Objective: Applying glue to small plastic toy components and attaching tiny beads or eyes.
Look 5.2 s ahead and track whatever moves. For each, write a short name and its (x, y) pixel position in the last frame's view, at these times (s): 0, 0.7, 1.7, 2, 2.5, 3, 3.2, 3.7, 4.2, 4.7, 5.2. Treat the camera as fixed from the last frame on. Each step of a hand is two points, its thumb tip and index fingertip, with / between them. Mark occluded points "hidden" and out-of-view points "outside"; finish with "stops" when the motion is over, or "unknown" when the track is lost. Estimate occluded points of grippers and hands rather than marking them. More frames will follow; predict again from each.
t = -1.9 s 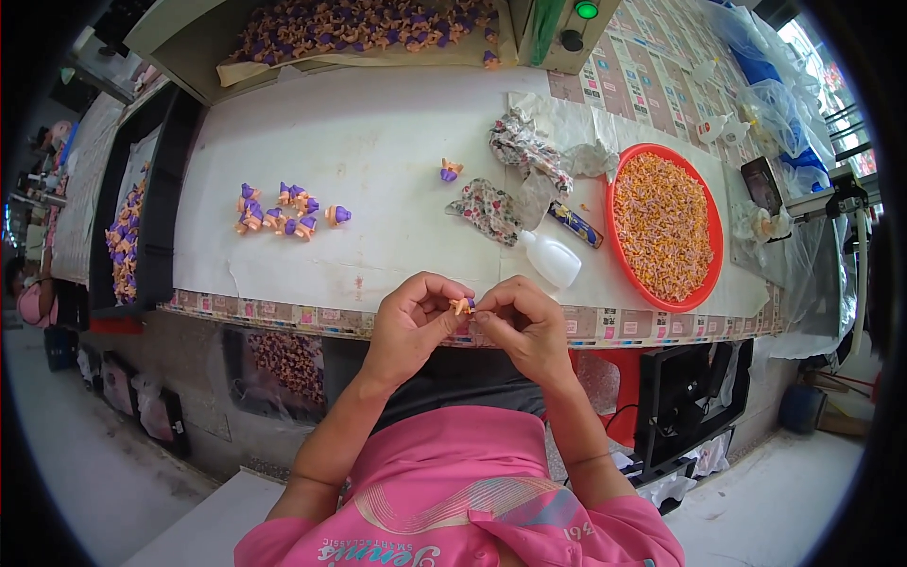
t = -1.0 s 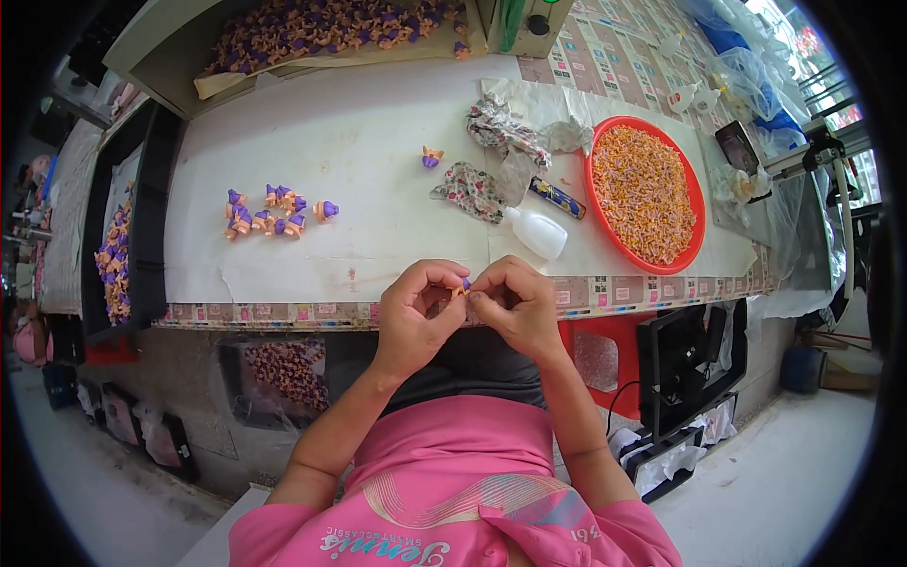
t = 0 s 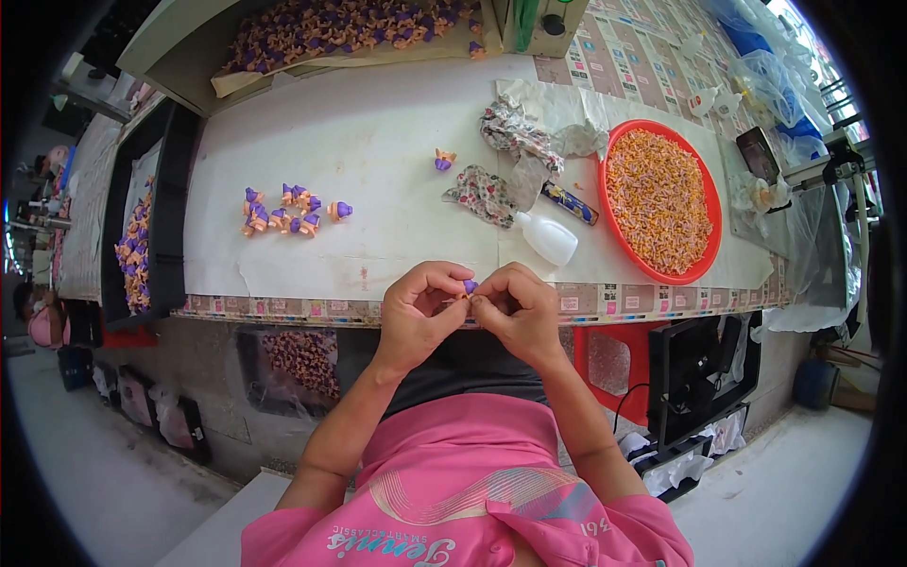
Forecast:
purple and peach toy figure: (469, 288) (475, 267) (454, 266) (450, 262) (436, 257) (438, 260) (443, 257) (450, 264) (451, 266) stops
left hand: (464, 304)/(461, 290) (473, 285)/(465, 269) (448, 280)/(442, 269) (443, 277)/(437, 263) (431, 272)/(426, 259) (435, 273)/(429, 260) (437, 275)/(432, 259) (446, 282)/(438, 268) (449, 280)/(442, 270) stops
right hand: (477, 298)/(485, 295) (484, 280)/(490, 274) (463, 278)/(471, 277) (456, 274)/(463, 271) (446, 271)/(448, 264) (448, 271)/(450, 264) (453, 273)/(457, 266) (459, 275)/(460, 270) (460, 274)/(461, 269) (468, 275)/(468, 266) (468, 274)/(466, 266)

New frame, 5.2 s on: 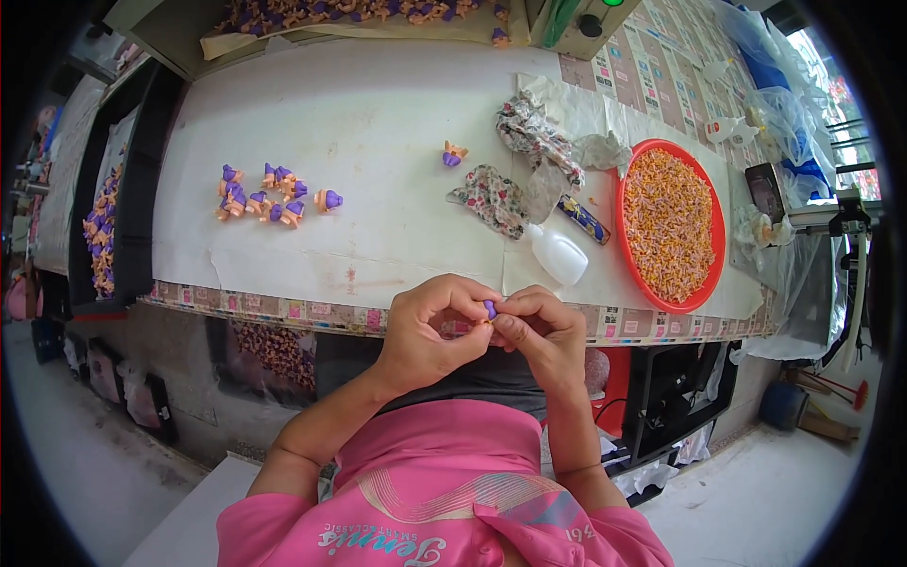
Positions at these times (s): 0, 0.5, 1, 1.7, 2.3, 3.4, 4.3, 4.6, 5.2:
purple and peach toy figure: (489, 309) (485, 309) (487, 316) (485, 321) (481, 321) (486, 323) (315, 164) stops
purple and peach toy figure: (453, 155) (453, 155) (453, 155) (453, 155) (453, 155) (453, 155) (450, 208) (449, 226) (476, 283)
white plastic glue bottle: (558, 255) (558, 255) (558, 255) (558, 255) (558, 255) (558, 255) (557, 269) (574, 295) (571, 326)
left hand: (484, 328)/(481, 318) (483, 326)/(480, 306) (488, 317)/(495, 301) (493, 324)/(498, 312) (495, 325)/(498, 314) (497, 321)/(501, 305) (468, 156)/(481, 131) (465, 224)/(466, 210) (490, 290)/(489, 272)
right hand: (499, 320)/(498, 310) (499, 321)/(502, 306) (505, 326)/(509, 306) (506, 333)/(512, 314) (507, 337)/(512, 319) (516, 314)/(511, 319) (555, 278)/(580, 243) (562, 302)/(596, 269) (560, 346)/(590, 309)

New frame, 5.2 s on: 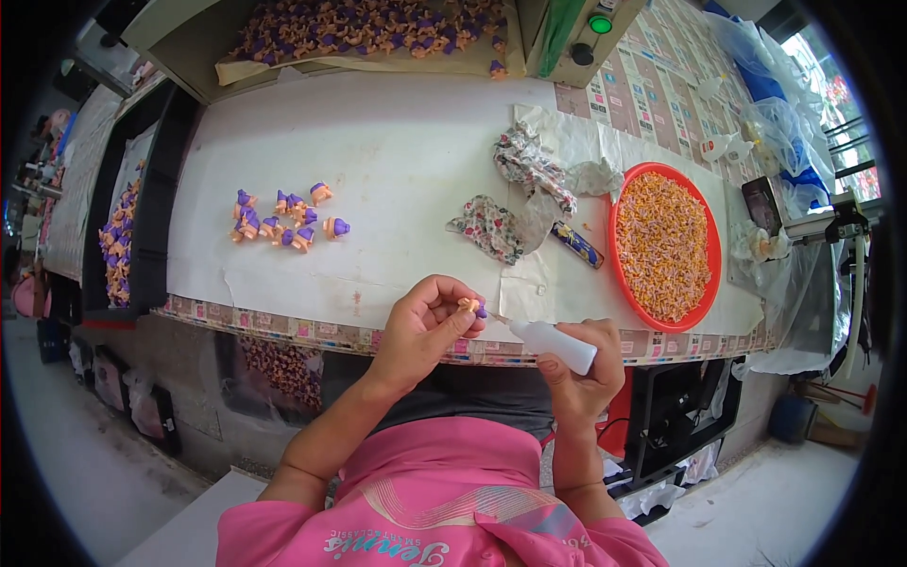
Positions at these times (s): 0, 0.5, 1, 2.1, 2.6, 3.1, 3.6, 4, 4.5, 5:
purple and peach toy figure: (472, 308) (475, 310) (477, 311) (525, 314) (523, 319) (515, 317) (507, 317) (488, 312) (475, 315) (479, 319)
white plastic glue bottle: (558, 346) (556, 347) (558, 349) (555, 275) stops
tiny peach plastic part: hidden hidden hidden hidden hidden hidden (677, 248) (518, 319) (485, 322) (485, 324)
left hand: (472, 313)/(472, 297) (474, 313)/(473, 299) (476, 315)/(475, 301) (525, 317)/(522, 305) (523, 321)/(519, 310) (515, 319)/(512, 307) (505, 320)/(504, 306) (487, 316)/(488, 301) (475, 315)/(479, 305) (477, 321)/(480, 307)
right hand: (531, 360)/(562, 328) (528, 362)/(558, 330) (533, 366)/(565, 331) (680, 271)/(687, 260) (671, 236)/(674, 227) (681, 248)/(684, 242) (679, 256)/(678, 254) (534, 318)/(536, 316) (493, 324)/(497, 321) (492, 324)/(500, 320)

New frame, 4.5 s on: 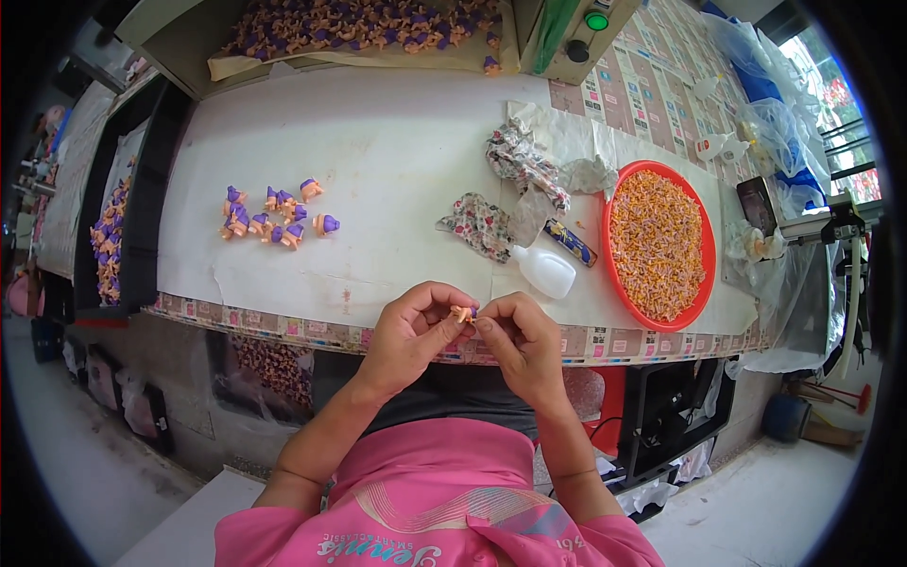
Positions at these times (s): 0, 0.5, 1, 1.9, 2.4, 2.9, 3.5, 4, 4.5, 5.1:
purple and peach toy figure: (463, 313) (467, 317) (469, 323) (471, 329) (478, 334) (478, 335) (476, 328) (478, 334) (484, 336) (491, 333)
left hand: (463, 313)/(467, 303) (465, 320)/(468, 305) (466, 337)/(472, 314) (470, 339)/(472, 324) (474, 341)/(475, 330) (476, 342)/(481, 330) (469, 325)/(476, 315) (470, 330)/(475, 322) (475, 332)/(478, 321) (485, 330)/(488, 319)
right hand: (482, 323)/(486, 320) (481, 323)/(489, 319) (480, 329)/(489, 323) (482, 332)/(490, 328) (483, 337)/(495, 331) (491, 337)/(496, 331) (486, 339)/(491, 321) (481, 345)/(489, 326) (484, 346)/(493, 325) (511, 327)/(503, 321)

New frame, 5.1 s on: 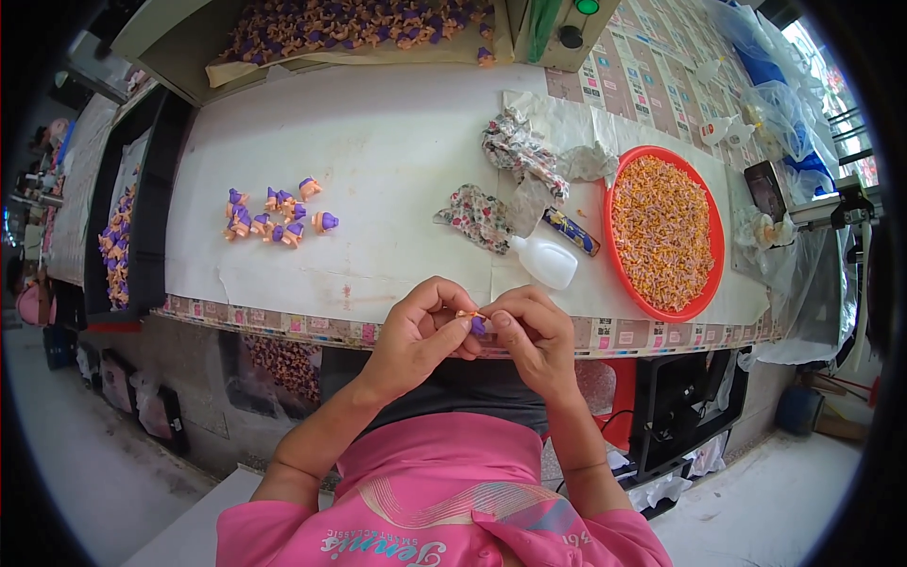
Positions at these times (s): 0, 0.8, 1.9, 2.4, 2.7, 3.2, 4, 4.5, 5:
white plastic glue bottle: (548, 262) (548, 262) (575, 249) (620, 253) (630, 257) (614, 254) (543, 266) (511, 304) (499, 312)
handful of purple and peach toy figures: hidden hidden hidden hidden (459, 18) (435, 146) (417, 182) stops
purple and peach toy figure: hidden hidden hidden hidden hidden hidden (325, 203) (350, 251) (399, 269)
left hand: (468, 320)/(471, 309) (464, 324)/(473, 313) (296, 121)/(295, 96) outside outside (497, 106)/(504, 75) (323, 217)/(323, 192) (350, 258)/(344, 238) (394, 273)/(393, 256)
right hand: (496, 317)/(487, 311) (483, 321)/(482, 318) (589, 245)/(612, 208) (635, 250)/(660, 224) (650, 256)/(673, 230) (617, 255)/(642, 229) (510, 271)/(543, 245) (454, 315)/(508, 277) (447, 327)/(497, 284)

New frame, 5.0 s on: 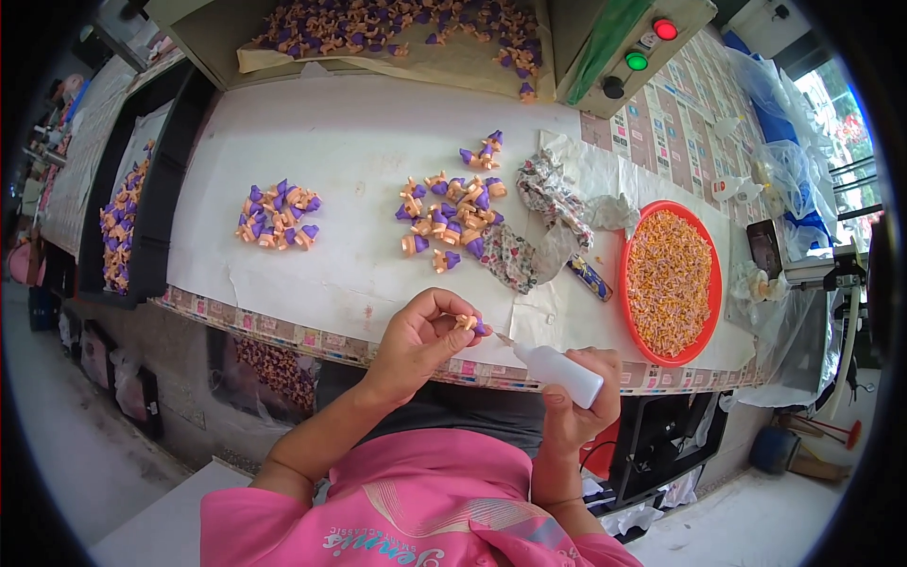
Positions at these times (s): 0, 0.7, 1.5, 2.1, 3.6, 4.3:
white plastic glue bottle: (563, 374) (554, 372) (556, 373) (575, 317) (577, 307) (577, 307)
purple and peach toy figure: (473, 326) (483, 325) (505, 326) (522, 327) (534, 330) (499, 329)
right hand: (534, 392)/(570, 354) (533, 384)/(561, 349) (538, 381)/(565, 349) (592, 316)/(612, 309) (680, 284)/(682, 280) (559, 341)/(565, 332)

